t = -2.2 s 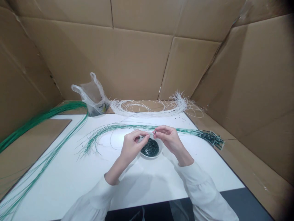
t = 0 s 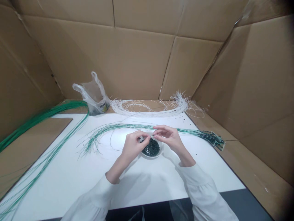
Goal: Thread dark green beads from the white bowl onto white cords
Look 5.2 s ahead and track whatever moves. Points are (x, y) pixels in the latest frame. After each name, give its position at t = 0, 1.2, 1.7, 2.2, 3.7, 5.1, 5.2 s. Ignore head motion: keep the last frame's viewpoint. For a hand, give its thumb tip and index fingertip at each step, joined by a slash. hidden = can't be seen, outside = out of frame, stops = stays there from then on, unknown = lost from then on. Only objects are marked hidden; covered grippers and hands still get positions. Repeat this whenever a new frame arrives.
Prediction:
dark green bead: (153, 134) (150, 138) (138, 139) (135, 142) hidden hidden hidden
left hand: (148, 138)/(150, 139) (151, 139)/(150, 141) (142, 132)/(146, 135) (139, 136)/(140, 139) (147, 134)/(147, 136) (146, 132)/(146, 134) (146, 132)/(146, 134)
right hand: (155, 137)/(153, 129) (152, 139)/(153, 140) (154, 136)/(154, 137) (155, 133)/(155, 135) (153, 136)/(150, 132) (153, 136)/(150, 135) (154, 135)/(151, 135)

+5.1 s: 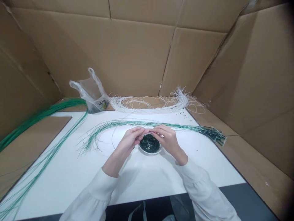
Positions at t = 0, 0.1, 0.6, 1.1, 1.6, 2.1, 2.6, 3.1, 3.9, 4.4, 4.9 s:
dark green bead: hidden hidden (155, 128) (155, 129) (155, 129) (154, 130) (153, 131) (152, 133) (147, 136) hidden hidden
left hand: (146, 129)/(145, 131) (146, 128)/(146, 131) (150, 133)/(151, 135) (150, 134)/(151, 135) (150, 134)/(151, 136) (148, 133)/(150, 135) (149, 134)/(151, 136) (150, 134)/(152, 136) (149, 138)/(149, 134) (141, 132)/(143, 129) (146, 131)/(146, 133)
right hand: (153, 132)/(149, 132) (153, 131)/(150, 131) (156, 130)/(155, 129) (156, 131)/(156, 129) (156, 131)/(156, 129) (155, 133)/(155, 132) (154, 133)/(154, 132) (153, 135)/(154, 134) (150, 137)/(151, 136) (150, 147)/(147, 147) (152, 143)/(149, 146)

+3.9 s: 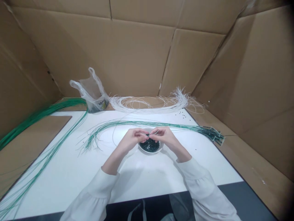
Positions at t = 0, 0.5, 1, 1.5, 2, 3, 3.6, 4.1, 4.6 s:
dark green bead: hidden hidden (148, 142) (154, 130) (156, 128) (156, 129) (154, 130) stops
left hand: (149, 138)/(149, 134) (142, 132)/(143, 129) (146, 130)/(146, 132) (149, 131)/(150, 133) (151, 133)/(151, 135) (152, 134)/(152, 136) (150, 133)/(151, 135) (150, 134)/(151, 136) (150, 135)/(152, 137)
right hand: (150, 137)/(151, 136) (150, 147)/(147, 146) (152, 143)/(149, 145) (155, 132)/(154, 130) (158, 130)/(157, 127) (157, 131)/(156, 129) (155, 133)/(155, 130) stops

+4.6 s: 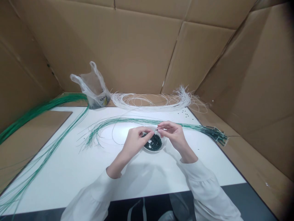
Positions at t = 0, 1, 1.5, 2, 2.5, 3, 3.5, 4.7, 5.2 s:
dark green bead: (157, 129) (155, 129) (151, 131) hidden hidden hidden hidden hidden hidden
dark green bead: hidden hidden hidden hidden (150, 142) (156, 128) stops
left hand: (153, 133)/(155, 136) (151, 133)/(154, 132) (148, 132)/(150, 128) (147, 127)/(147, 127) (148, 129)/(149, 130) (151, 130)/(151, 132) (154, 131)/(154, 132) stops

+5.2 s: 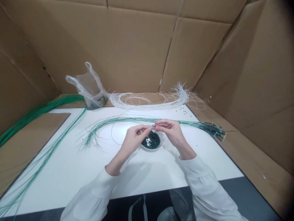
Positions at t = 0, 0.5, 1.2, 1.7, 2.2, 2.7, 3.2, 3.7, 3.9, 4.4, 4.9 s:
dark green bead: (154, 126) (153, 127) (152, 127) (153, 128) (153, 128) (152, 128) (145, 127) hidden hidden hidden hidden
left hand: (151, 130)/(152, 131) (150, 131)/(151, 133) (149, 130)/(150, 132) (150, 129)/(151, 130) (150, 129)/(151, 130) (150, 129)/(152, 131) (143, 128)/(146, 125) (147, 131)/(148, 128) (142, 127)/(145, 124) (143, 124)/(145, 126) (145, 127)/(146, 129)
right hand: (156, 129)/(155, 124) (155, 129)/(154, 127) (155, 129)/(153, 126) (155, 128)/(154, 124) (155, 129)/(154, 125) (153, 129)/(153, 129) (155, 125)/(156, 127) (152, 130)/(152, 129) (151, 133)/(151, 127) (151, 139)/(149, 143) (154, 136)/(153, 136)

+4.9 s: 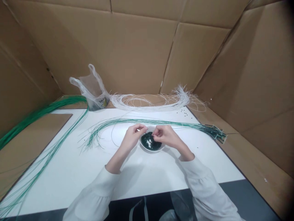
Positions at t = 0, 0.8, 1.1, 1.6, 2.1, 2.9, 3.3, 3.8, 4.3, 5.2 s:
dark green bead: (153, 135) (157, 128) (156, 128) (156, 128) (156, 128) (156, 129) (155, 130) (151, 132) (147, 133) hidden
left hand: (146, 128)/(147, 130) (151, 131)/(151, 134) (152, 132)/(152, 135) (152, 132)/(152, 135) (152, 133)/(152, 135) (151, 132)/(152, 135) (151, 132)/(152, 135) (149, 131)/(152, 133) (148, 133)/(148, 128) (150, 134)/(151, 134)
right hand: (155, 137)/(154, 138) (158, 130)/(158, 128) (157, 131)/(158, 129) (157, 132)/(158, 129) (157, 132)/(158, 130) (156, 133)/(156, 123) (157, 132)/(157, 124) (154, 133)/(152, 127) (153, 133)/(152, 127) (152, 134)/(150, 136)

